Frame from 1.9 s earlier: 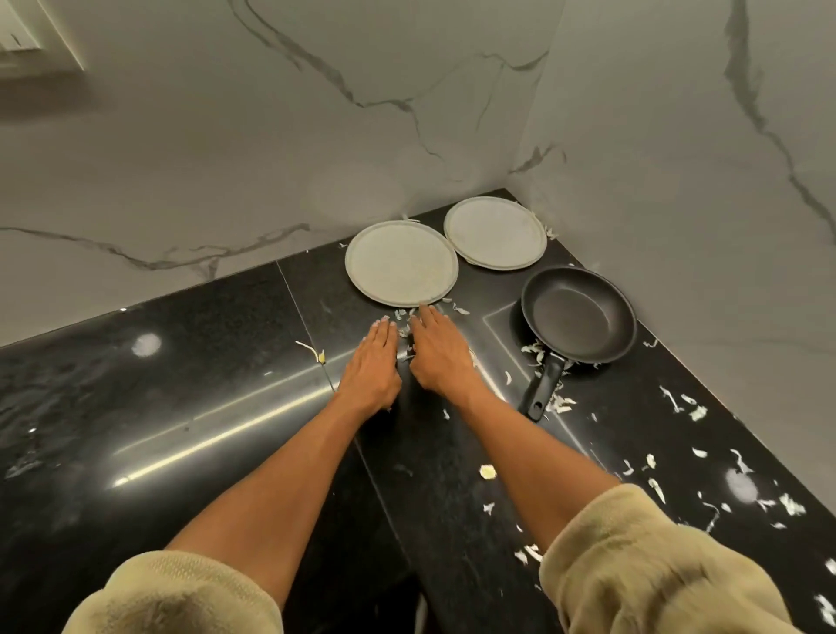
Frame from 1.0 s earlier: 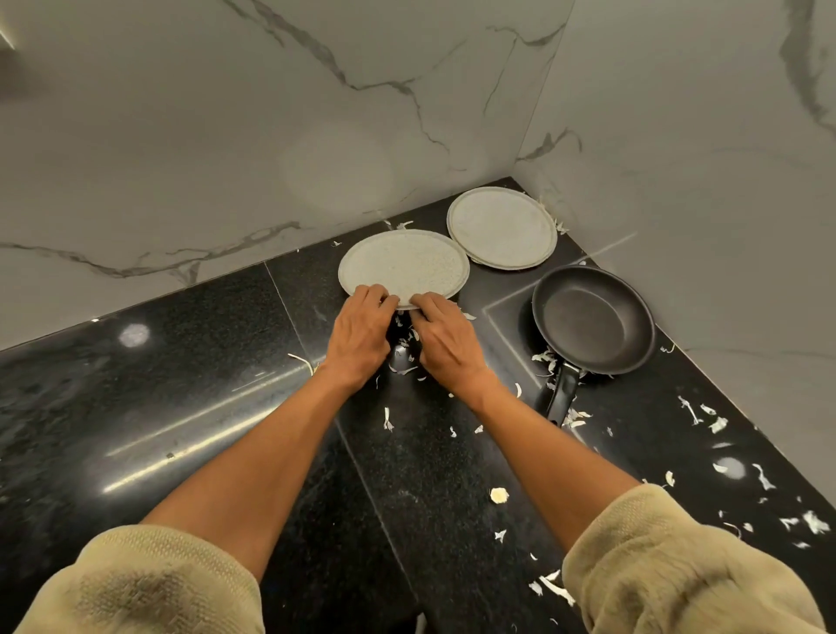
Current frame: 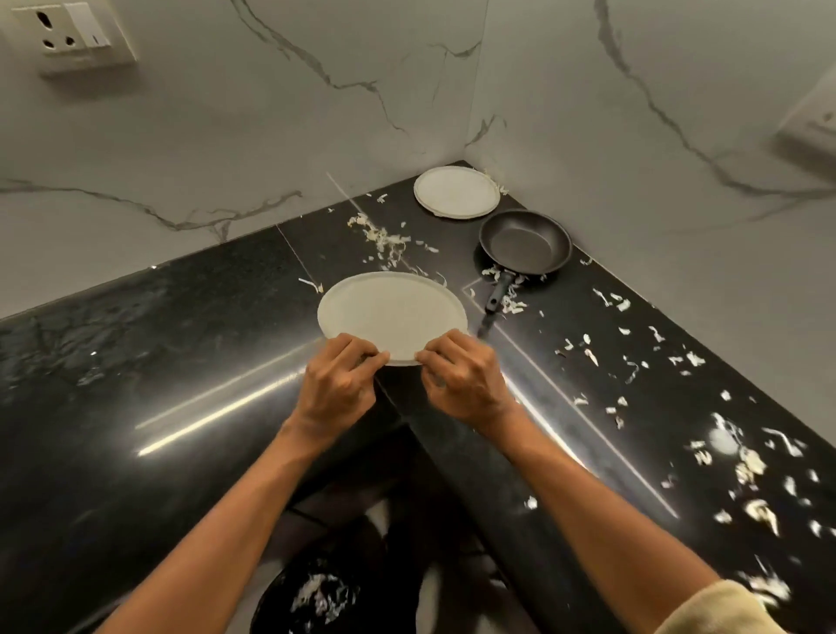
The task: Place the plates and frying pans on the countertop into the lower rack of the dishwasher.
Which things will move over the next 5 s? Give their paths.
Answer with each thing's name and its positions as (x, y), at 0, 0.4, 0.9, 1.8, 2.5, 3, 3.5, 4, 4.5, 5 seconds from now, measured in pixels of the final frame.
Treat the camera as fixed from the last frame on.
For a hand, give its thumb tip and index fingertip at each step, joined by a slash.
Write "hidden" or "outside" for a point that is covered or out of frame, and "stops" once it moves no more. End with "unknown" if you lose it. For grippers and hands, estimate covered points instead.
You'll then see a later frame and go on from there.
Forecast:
white round plate: (392, 315) (414, 503) outside hidden hidden hidden hidden outside outside outside
left hand: (359, 370)/(379, 362) (377, 591)/(393, 589) outside unknown
right hand: (433, 365)/(427, 367) (461, 589)/(458, 601) outside unknown

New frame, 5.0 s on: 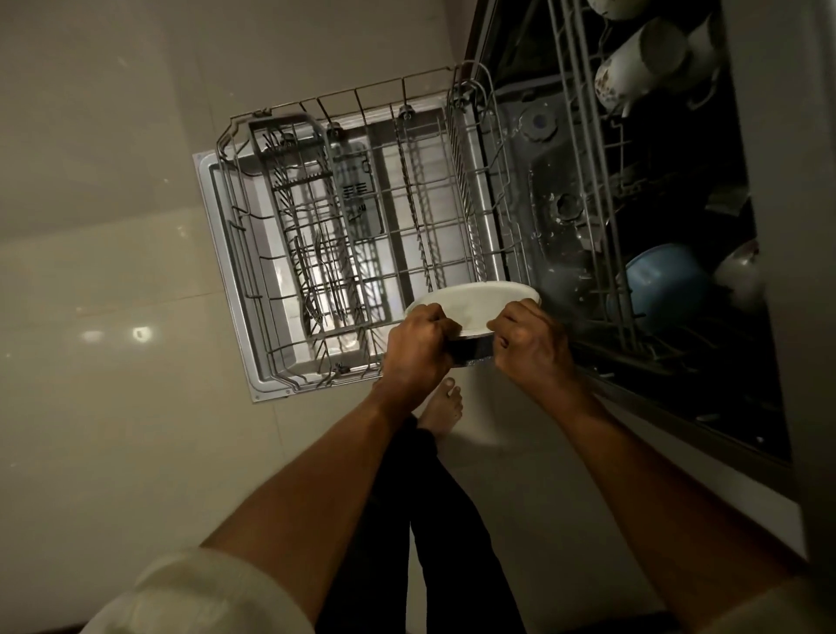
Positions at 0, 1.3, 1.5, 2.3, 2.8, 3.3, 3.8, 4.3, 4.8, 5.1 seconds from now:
left hand: (449, 354)/(454, 330) (430, 346)/(436, 323) (423, 354)/(426, 312) (36, 403)/(37, 292) outside unknown
right hand: (506, 338)/(497, 329) (505, 345)/(491, 311) (479, 343)/(481, 305) (69, 372)/(126, 293) outside unknown

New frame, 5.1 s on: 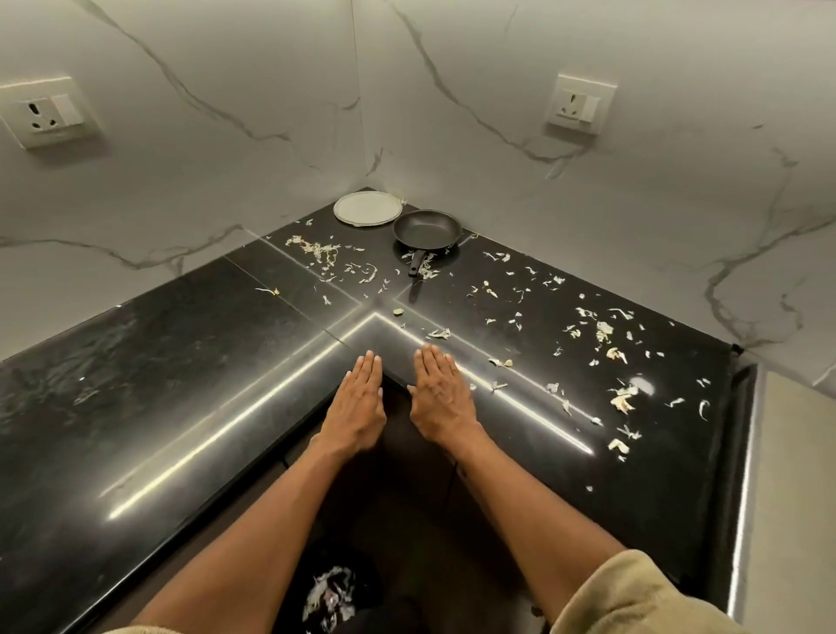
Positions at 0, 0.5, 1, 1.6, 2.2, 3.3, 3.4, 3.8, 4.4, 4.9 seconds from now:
white round plate: (367, 208) (367, 208) (367, 208) (367, 208) (363, 216) (360, 199) (362, 204) (379, 241) (396, 387) (392, 515)
left hand: (376, 387)/(373, 353) (370, 302)/(369, 275) (357, 262)/(353, 242) (359, 234)/(355, 220) (350, 241)/(352, 237) (344, 200)/(348, 192) (344, 202)/(350, 194) (357, 249)/(367, 237) (363, 421)/(381, 408) (348, 592)/(364, 580)
right hand: (412, 382)/(421, 345) (389, 293)/(391, 267) (367, 249)/(369, 230) (369, 231)/(366, 210) (372, 238)/(369, 234) (378, 195)/(372, 190) (382, 198)/(375, 193) (406, 247)/(397, 236) (433, 403)/(423, 396) (434, 583)/(419, 571)

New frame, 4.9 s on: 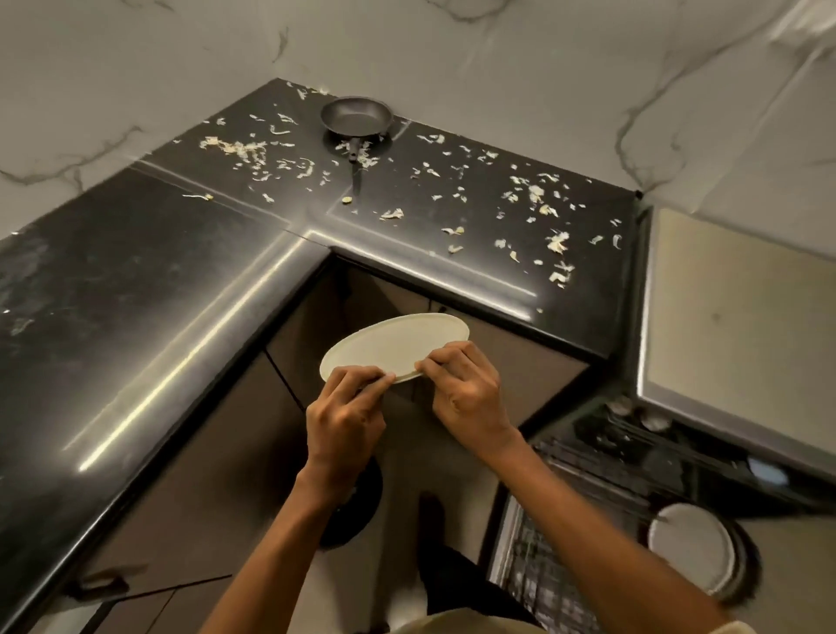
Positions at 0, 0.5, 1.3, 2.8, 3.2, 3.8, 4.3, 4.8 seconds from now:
white round plate: (395, 346) (528, 549) outside outside outside (785, 570) (746, 558) (735, 556)
left hand: (376, 394)/(387, 382) (475, 578)/(509, 578) outside outside outside (790, 603)/(777, 585) (754, 590)/(740, 575) (741, 586)/(728, 572)
right hand: (443, 375)/(431, 366) (580, 600)/(562, 578) outside outside outside (789, 555)/(772, 556) (745, 545)/(734, 545) (737, 545)/(724, 544)

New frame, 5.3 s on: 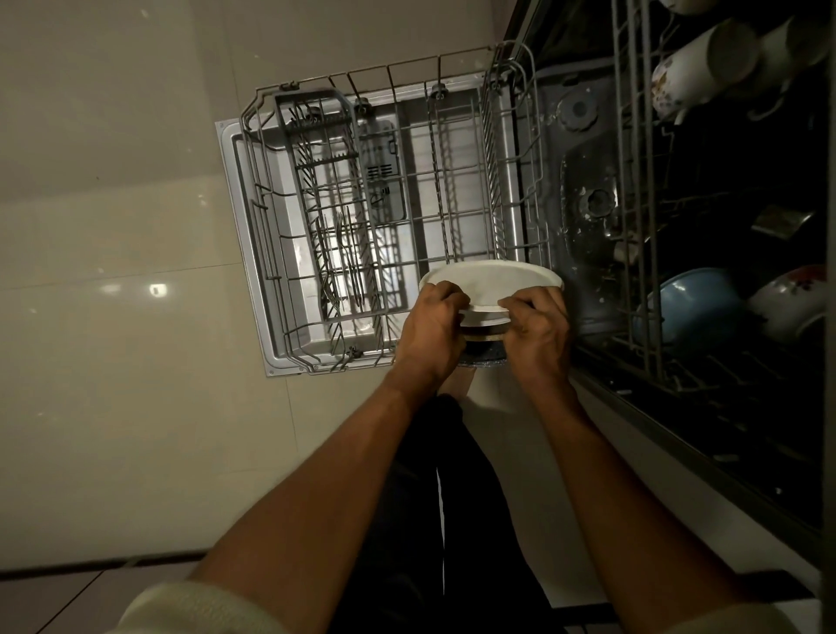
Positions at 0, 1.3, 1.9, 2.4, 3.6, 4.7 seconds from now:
left hand: (449, 328)/(464, 310) (462, 338)/(455, 297) (446, 348)/(441, 295) (399, 359)/(385, 283) outside unknown
right hand: (524, 327)/(508, 301) (504, 322)/(497, 293) (472, 325)/(483, 285) (420, 332)/(433, 259) outside unknown

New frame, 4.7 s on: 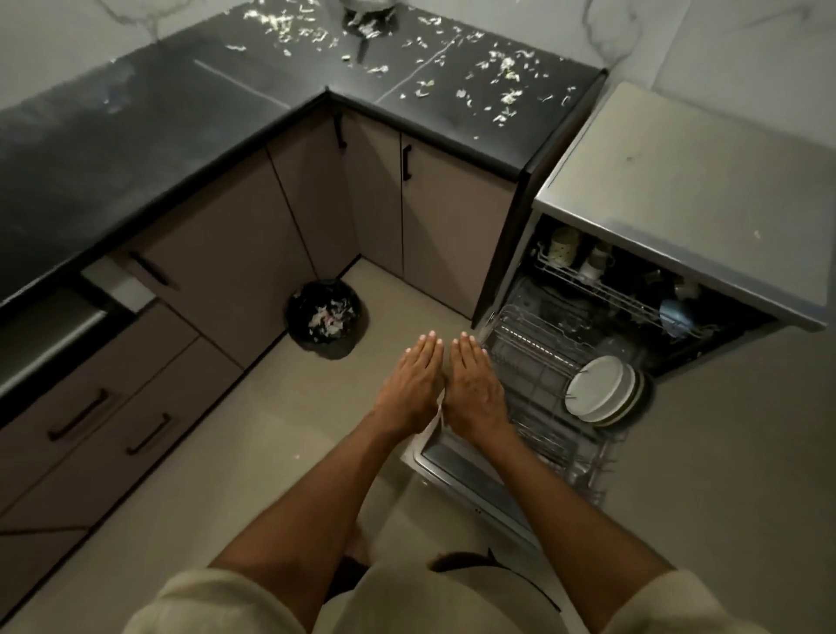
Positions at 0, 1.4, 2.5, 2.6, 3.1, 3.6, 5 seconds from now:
black frying pan: (368, 5) (368, 5) (368, 5) (368, 5) (375, 2) outside (480, 65)
left hand: (432, 379)/(436, 334) (376, 84)/(377, 55) (362, 18)/outside (358, 22)/outside (332, 26)/(343, 8) (329, 12)/outside (400, 91)/(426, 73)
right hand: (443, 371)/(455, 337) (387, 76)/(397, 57) (382, 14)/(378, 3) (385, 15)/(380, 10) (390, 12)/(384, 10) outside (467, 83)/(462, 77)

